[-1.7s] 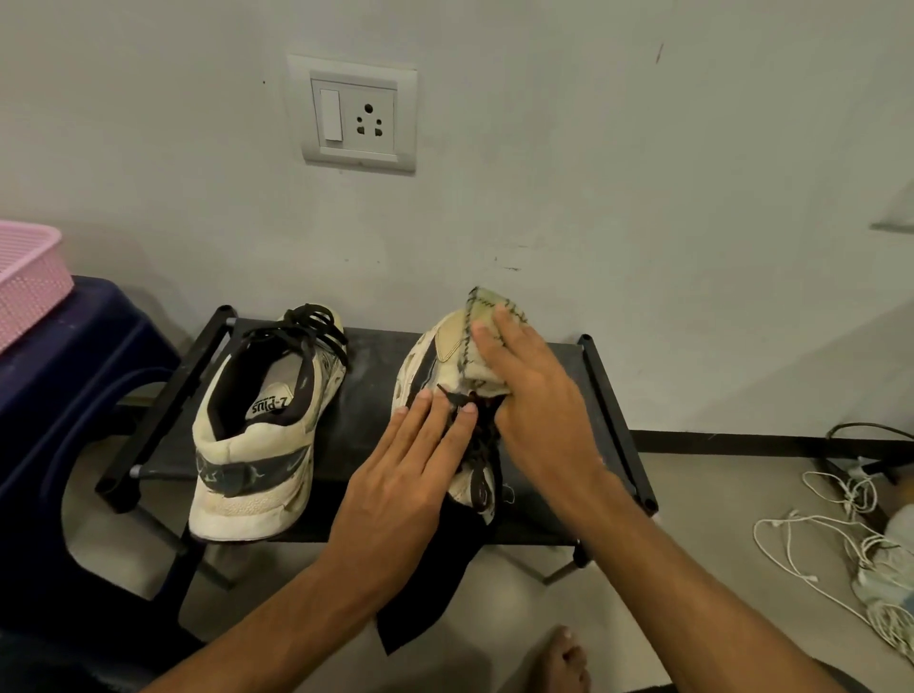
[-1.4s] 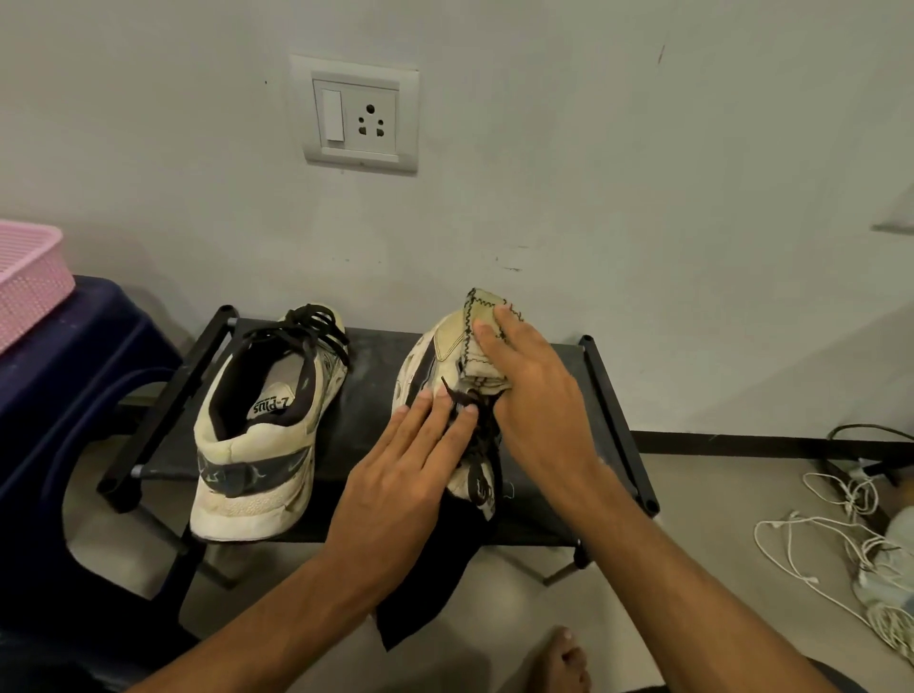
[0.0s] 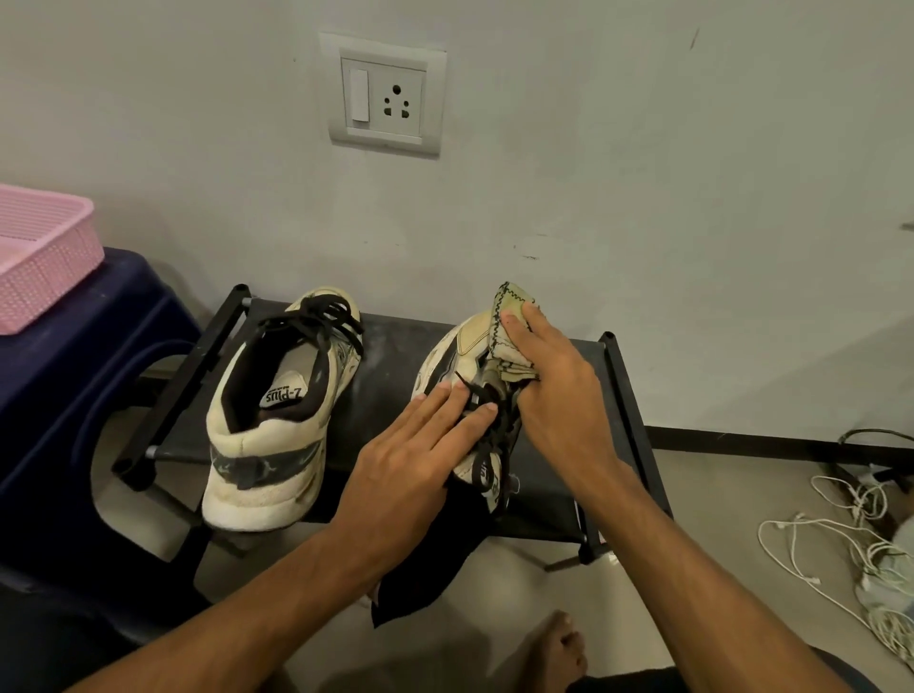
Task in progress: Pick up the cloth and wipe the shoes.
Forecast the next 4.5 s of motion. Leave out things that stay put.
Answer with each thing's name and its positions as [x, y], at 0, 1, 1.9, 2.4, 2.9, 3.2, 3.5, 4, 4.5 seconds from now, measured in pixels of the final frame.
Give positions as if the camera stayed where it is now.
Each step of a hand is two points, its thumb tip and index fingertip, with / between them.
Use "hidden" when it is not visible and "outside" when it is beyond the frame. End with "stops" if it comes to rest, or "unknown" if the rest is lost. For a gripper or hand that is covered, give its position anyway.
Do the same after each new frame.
white and black sneaker: [450, 450] [434, 456] [466, 464] [473, 500] stops
pale green checked cloth: [508, 332] [508, 421] [543, 385] [546, 387] [507, 373] [501, 382] [498, 373] [500, 372] [509, 380]
left hand: [444, 456]/[482, 403] [443, 439]/[484, 342] [449, 410]/[489, 352] [446, 528]/[523, 448] [471, 529]/[503, 418] [468, 520]/[497, 419] [467, 522]/[496, 424] [470, 515]/[496, 422] [465, 520]/[488, 440]
right hand: [533, 374]/[512, 308] [517, 415]/[468, 382] [563, 382]/[514, 366] [567, 384]/[523, 342] [532, 410]/[512, 339] [537, 420]/[511, 365] [523, 407]/[500, 361] [511, 417]/[481, 370] [506, 435]/[480, 383]

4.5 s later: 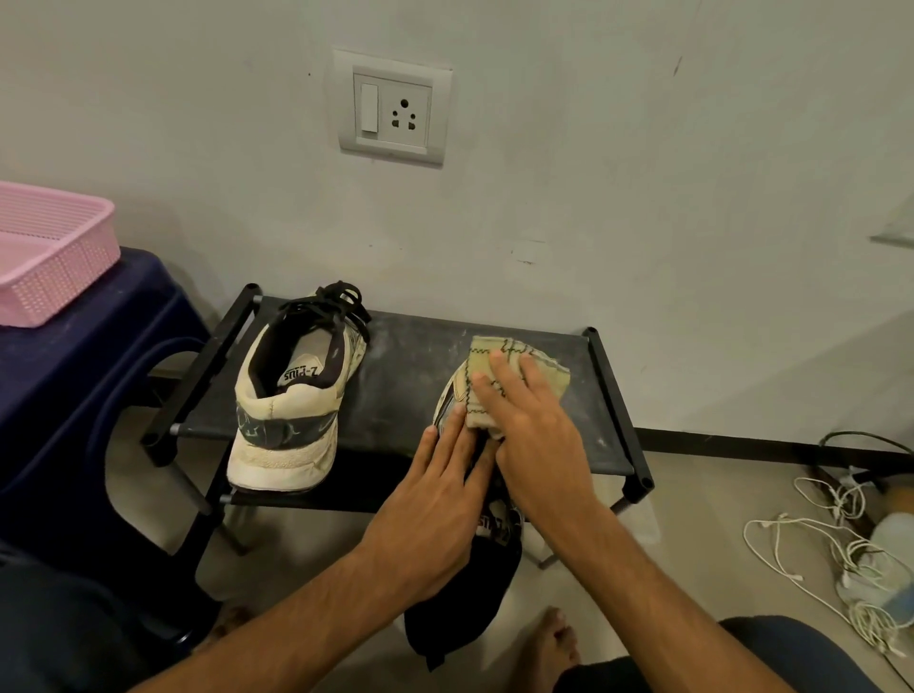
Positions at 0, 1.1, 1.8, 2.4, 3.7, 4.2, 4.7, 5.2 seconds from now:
pale green checked cloth: [507, 376] [528, 376] [514, 382] [550, 413] [450, 379] [486, 355] [524, 420] [515, 397]
left hand: [466, 505]/[487, 432] [465, 500]/[491, 418] [470, 509]/[487, 427] [448, 501]/[484, 420] [478, 493]/[487, 433] [473, 494]/[486, 428] [458, 474]/[486, 394] [445, 461]/[465, 382]
right hand: [504, 428]/[480, 378] [544, 413]/[531, 345] [522, 420]/[512, 350] [580, 414]/[549, 409] [448, 370]/[437, 367] [504, 381]/[470, 342] [539, 425]/[510, 410] [522, 416]/[501, 369]

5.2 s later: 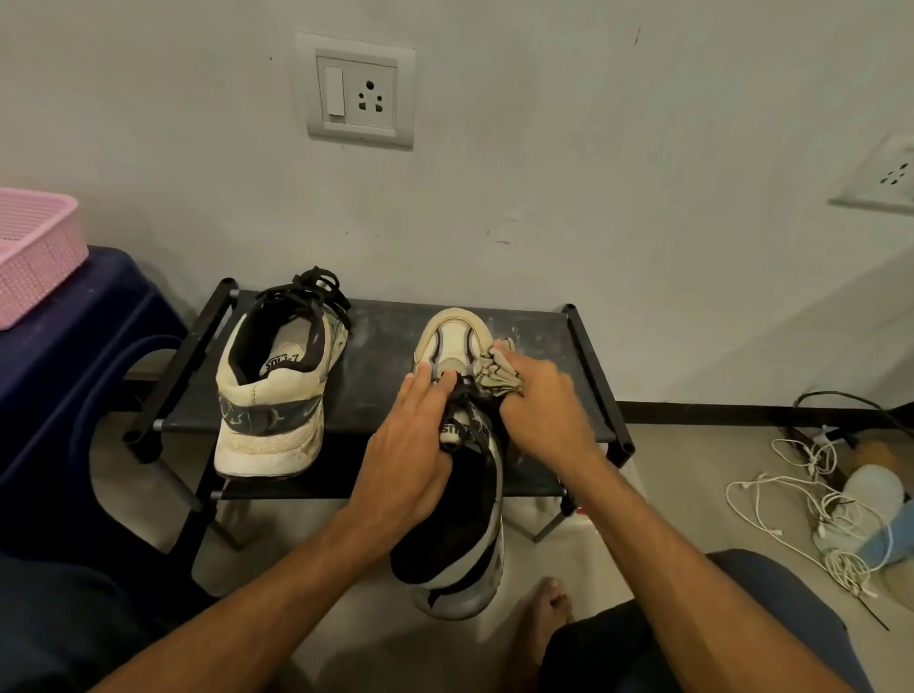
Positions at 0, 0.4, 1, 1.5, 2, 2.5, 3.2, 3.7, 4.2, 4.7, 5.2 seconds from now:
white and black sneaker: [454, 460] [452, 454] [445, 460] [440, 446] [440, 406] [444, 413] [427, 391] [419, 407] [420, 415] [428, 410] [441, 404]
pale green checked cloth: [497, 372] [483, 372] [524, 447] [469, 391] [503, 349] [457, 329] [492, 334] [510, 343] [495, 358] [537, 347] [551, 317]
left hand: [432, 437]/[447, 359] [426, 395]/[438, 348] [417, 392]/[447, 349] [385, 385]/[417, 365] [425, 398]/[445, 334] [456, 398]/[466, 359] [416, 356]/[415, 339] [440, 434]/[450, 399] [445, 436]/[456, 407] [448, 431]/[459, 396] [410, 375]/[431, 342]
right hand: [505, 389]/[482, 345] [496, 394]/[469, 354] [519, 427]/[514, 451] [493, 425]/[461, 361] [499, 345]/[491, 368] [492, 351]/[441, 316] [521, 348]/[476, 312] [532, 361]/[503, 321] [512, 379]/[476, 346] [564, 355]/[531, 328] [570, 333]/[552, 289]

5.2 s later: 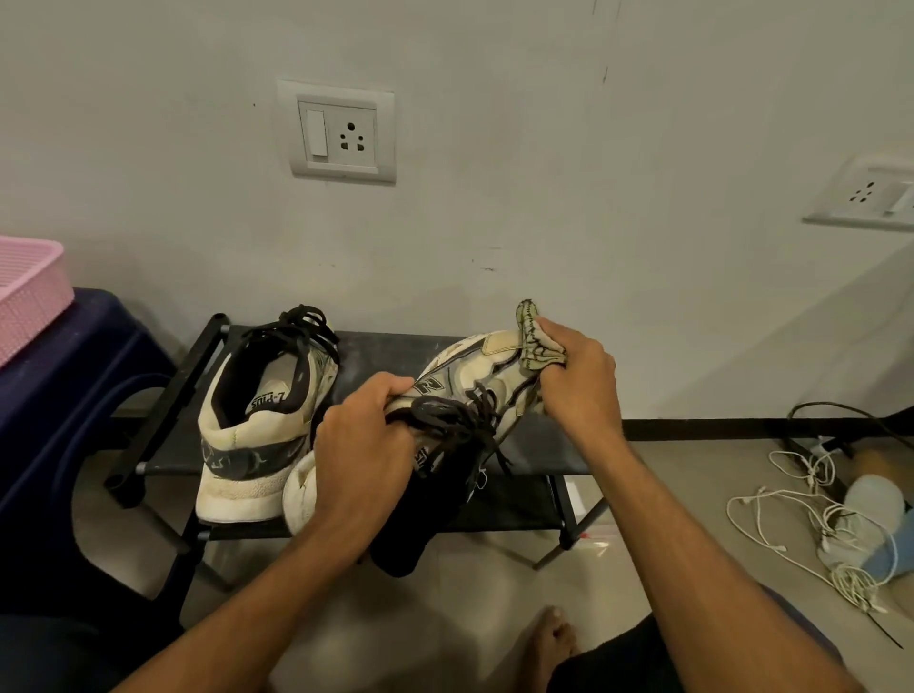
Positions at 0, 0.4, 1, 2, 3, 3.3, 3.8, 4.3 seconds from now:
white and black sneaker: [428, 436] [418, 436] [436, 471] [438, 470] [480, 397] [484, 401] [487, 404] [503, 407]
pale green checked cloth: [536, 343] [511, 389] [500, 397] [503, 398] [547, 372] [550, 372] [554, 369] [561, 366]
left hand: [397, 408]/[416, 374] [373, 403]/[385, 379] [437, 449]/[431, 345] [440, 398]/[479, 345] [466, 321]/[508, 317] [470, 326]/[511, 322] [476, 328]/[517, 325] [487, 333]/[525, 328]
right hand: [555, 359]/[536, 316] [513, 397]/[508, 405] [498, 389]/[480, 402] [503, 392]/[485, 400] [554, 365]/[547, 378] [557, 363]/[543, 376] [564, 359]/[547, 369] [573, 361]/[552, 366]

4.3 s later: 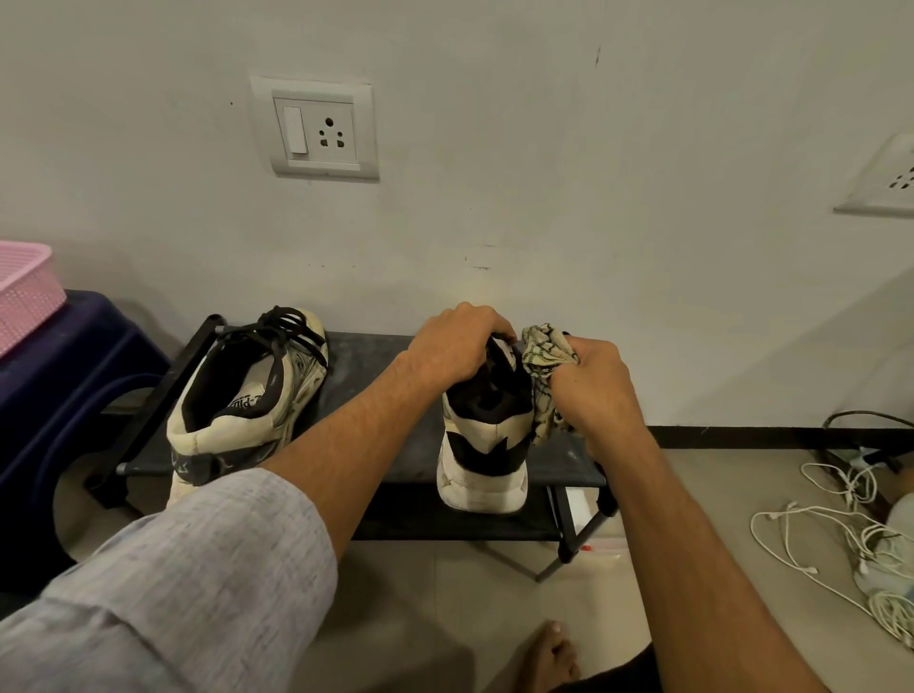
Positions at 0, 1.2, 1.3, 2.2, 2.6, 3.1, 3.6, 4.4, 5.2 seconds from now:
white and black sneaker: [486, 414] [468, 404] stops
white and black sneaker: [247, 396] [233, 418] [236, 419] [236, 421] [247, 446] [254, 449] [248, 449] [267, 426] [270, 433]
pale green checked cloth: [546, 372] [334, 303] [338, 302] [337, 311] [289, 380] [317, 402] [296, 406] [277, 396] [276, 403]
left hand: [472, 335]/[515, 330] [220, 418]/[263, 310] [222, 417]/[270, 309] [250, 349]/[275, 300] [254, 355]/[284, 318] [255, 343]/[289, 316] [259, 353]/[287, 316] [233, 366]/[259, 320] [235, 360]/[265, 323]
right hand: [559, 367]/[535, 372] [366, 343]/[334, 275] [367, 340]/[342, 273] [359, 341]/[335, 285] [331, 397]/[266, 345] [335, 404]/[321, 412] [318, 411]/[273, 377] [305, 412]/[266, 357] [298, 415]/[257, 369]

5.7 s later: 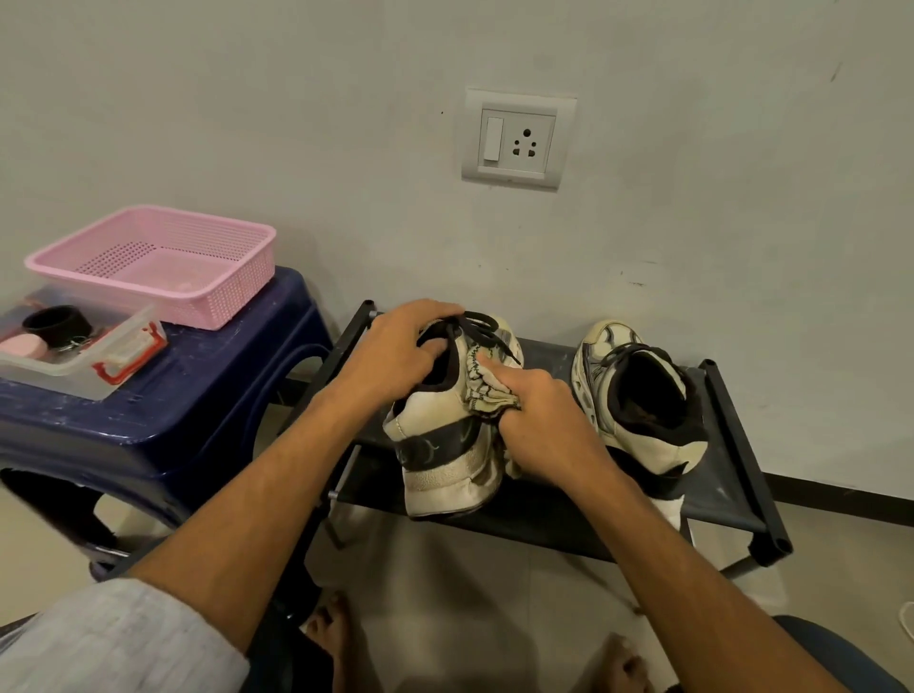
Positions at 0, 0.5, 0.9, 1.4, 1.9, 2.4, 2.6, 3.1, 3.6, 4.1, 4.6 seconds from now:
white and black sneaker: [451, 414] [456, 415] [445, 414] [446, 404] [433, 400] [436, 401] [441, 403] [446, 400] [435, 398] [435, 398] [445, 402]
pale green checked cloth: [487, 386] [480, 404] [474, 423] [472, 415] [445, 392] [470, 405] [464, 431] [468, 427] [515, 407] [448, 432] [456, 454]
left hand: [443, 337]/[459, 303] [451, 430]/[459, 356] [472, 494]/[439, 364] [473, 495]/[433, 355] [458, 484]/[417, 355] [463, 482]/[429, 353] [468, 475]/[438, 355] [471, 485]/[449, 361] [464, 484]/[421, 353] [461, 468]/[422, 351] [461, 477]/[442, 361]
right hand: [511, 406]/[475, 347] [508, 424]/[468, 360] [494, 450]/[466, 383] [495, 437]/[458, 378] [471, 403]/[433, 346] [483, 411]/[463, 373] [469, 444]/[455, 404] [464, 458]/[466, 420] [544, 423]/[506, 372] [457, 451]/[447, 401] [462, 495]/[454, 441]

